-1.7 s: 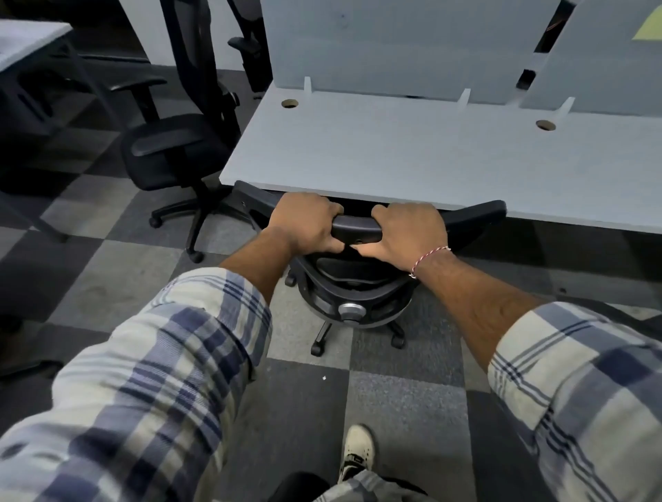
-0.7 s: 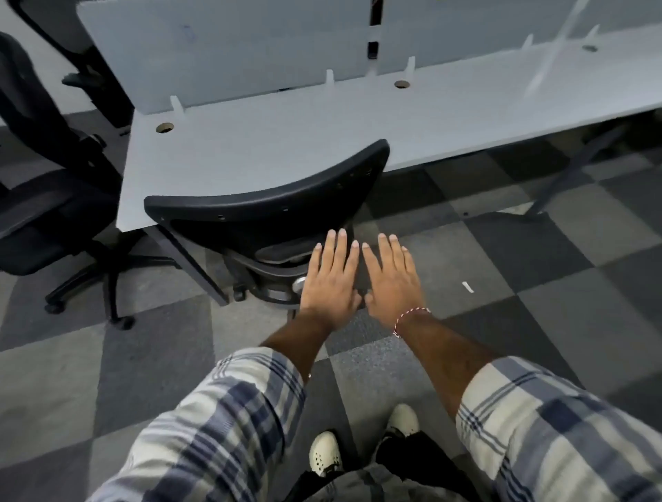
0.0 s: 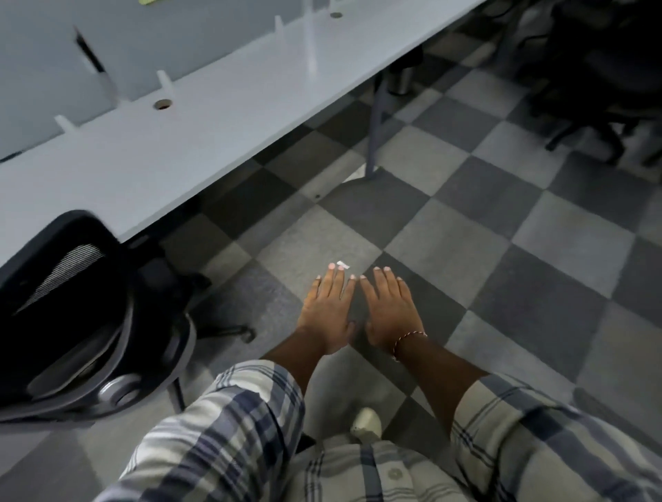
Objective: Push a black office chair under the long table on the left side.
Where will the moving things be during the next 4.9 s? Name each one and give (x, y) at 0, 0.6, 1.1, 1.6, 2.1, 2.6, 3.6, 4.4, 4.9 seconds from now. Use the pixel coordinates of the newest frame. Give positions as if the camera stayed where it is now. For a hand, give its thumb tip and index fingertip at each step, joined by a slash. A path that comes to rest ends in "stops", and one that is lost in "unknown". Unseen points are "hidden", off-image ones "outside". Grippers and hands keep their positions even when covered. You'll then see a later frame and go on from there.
left hand: (358, 318)/(350, 273) (448, 221)/(453, 186) (512, 155)/(519, 128) (599, 110)/(609, 84) (638, 73)/(652, 51) outside outside outside outside
right hand: (364, 313)/(365, 272) (449, 218)/(462, 187) (513, 158)/(537, 127) (592, 117)/(618, 88) (643, 74)/outside outside outside outside outside

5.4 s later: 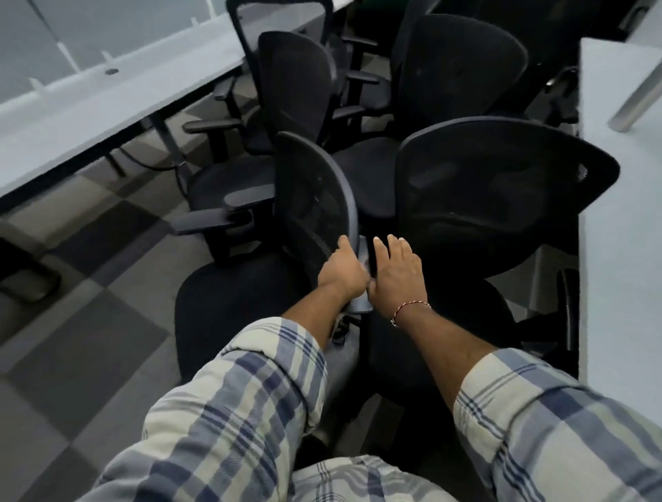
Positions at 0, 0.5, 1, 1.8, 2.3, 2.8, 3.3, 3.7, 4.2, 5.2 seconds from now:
black mesh-back office chair: (284, 267) (277, 295) (266, 323) (253, 342) (224, 365) (154, 419) outside outside outside outside
left hand: (358, 264)/(340, 239) (307, 361)/(307, 331) (266, 403)/(256, 387) (197, 461)/(187, 458) outside outside outside outside outside unknown
right hand: (373, 278)/(380, 240) (343, 288)/(318, 254) (282, 382)/(275, 359) (256, 411)/(253, 378) (224, 467)/(218, 432) outside outside outside outside unknown

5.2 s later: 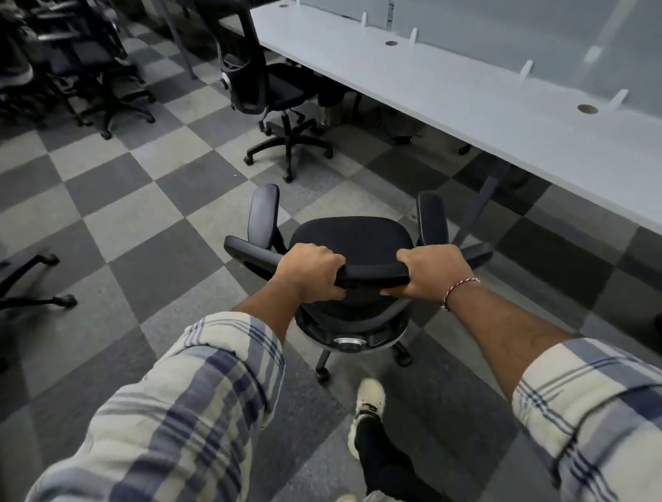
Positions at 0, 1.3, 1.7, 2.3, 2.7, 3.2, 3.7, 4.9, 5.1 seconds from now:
black mesh-back office chair: (352, 282) (288, 200) (279, 213) (254, 227) (262, 213) (302, 180) (341, 156) (380, 143) (384, 140)
left hand: (345, 288)/(332, 275) (243, 177)/(242, 172) (216, 190)/(216, 182) (171, 201)/(170, 188) (191, 179)/(190, 169) (246, 138)/(245, 129) (300, 106)/(300, 99) (357, 91)/(365, 73) (358, 108)/(371, 71)
right hand: (381, 288)/(409, 270) (270, 180)/(290, 171) (238, 194)/(261, 189) (191, 211)/(217, 208) (211, 192)/(238, 187) (263, 147)/(284, 145) (316, 114)/(335, 112) (378, 104)/(401, 78) (374, 122)/(395, 91)

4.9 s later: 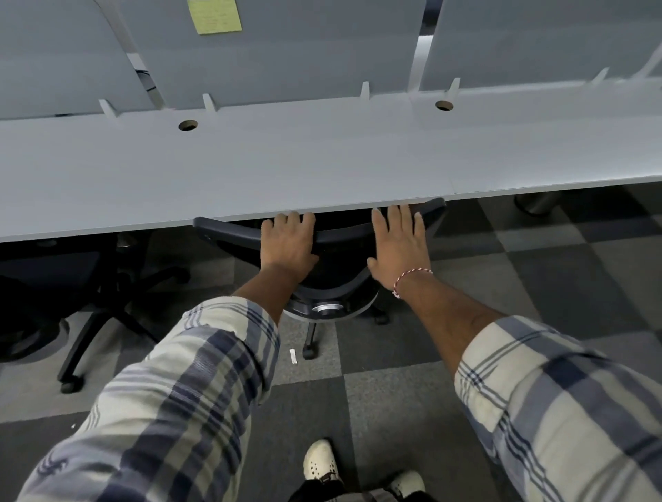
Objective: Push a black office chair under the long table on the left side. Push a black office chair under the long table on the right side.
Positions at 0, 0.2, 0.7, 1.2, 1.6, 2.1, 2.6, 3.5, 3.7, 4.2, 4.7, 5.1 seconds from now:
left hand: (314, 256)/(304, 225) (355, 285)/(343, 230) (480, 336)/(480, 286) (577, 316)/(593, 275) outside outside outside outside outside outside outside outside
right hand: (369, 258)/(378, 209) (397, 288)/(401, 235) (500, 335)/(501, 287) (586, 324)/(613, 283) outside outside outside outside outside outside outside outside

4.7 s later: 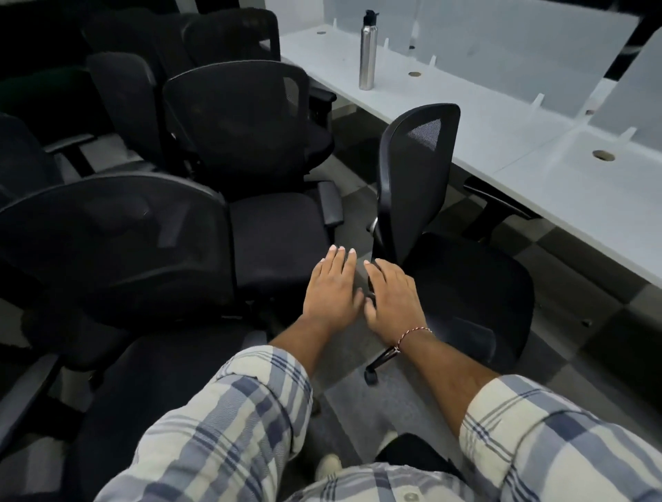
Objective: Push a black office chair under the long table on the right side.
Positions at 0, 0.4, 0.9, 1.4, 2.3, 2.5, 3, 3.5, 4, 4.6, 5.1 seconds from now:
black mesh-back office chair: (445, 264) (431, 256) (421, 259) (423, 274) (443, 302) (443, 311) (456, 352) (479, 425) (515, 480) outside outside
left hand: (360, 287)/(349, 248) (365, 226)/(362, 201) (355, 198)/(354, 177) (362, 197)/(365, 166) (431, 263)/(436, 244) (436, 270)/(436, 253) (453, 346)/(454, 322) (479, 494)/(482, 454) outside outside outside
right hand: (369, 305)/(370, 267) (381, 199)/(394, 180) (376, 171)/(397, 156) (382, 205)/(388, 191) (473, 286)/(491, 268) (480, 293)/(496, 278) (497, 379)/(522, 365) outside outside outside outside

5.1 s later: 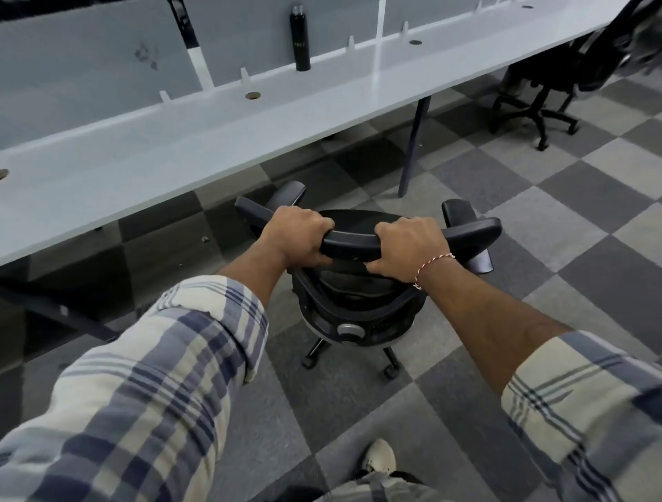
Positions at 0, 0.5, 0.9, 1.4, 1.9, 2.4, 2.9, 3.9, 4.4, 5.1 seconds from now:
black mesh-back office chair: (357, 279) (410, 209) (433, 163) (484, 122) (543, 96) (569, 64) (592, 46) outside outside (648, 41)
left hand: (339, 253)/(323, 238) (408, 187)/(393, 174) (431, 147)/(423, 132) (476, 109)/(471, 96) (535, 86)/(530, 74) (561, 55)/(558, 41) (586, 37)/(581, 25) outside outside (638, 34)/(628, 27)
right hand: (364, 259)/(385, 242) (429, 194)/(450, 181) (454, 154)/(476, 143) (499, 113)/(517, 105) (562, 87)/(575, 78) (583, 55)/(595, 46) (604, 38)/(614, 29) outside outside (654, 29)/(653, 20)

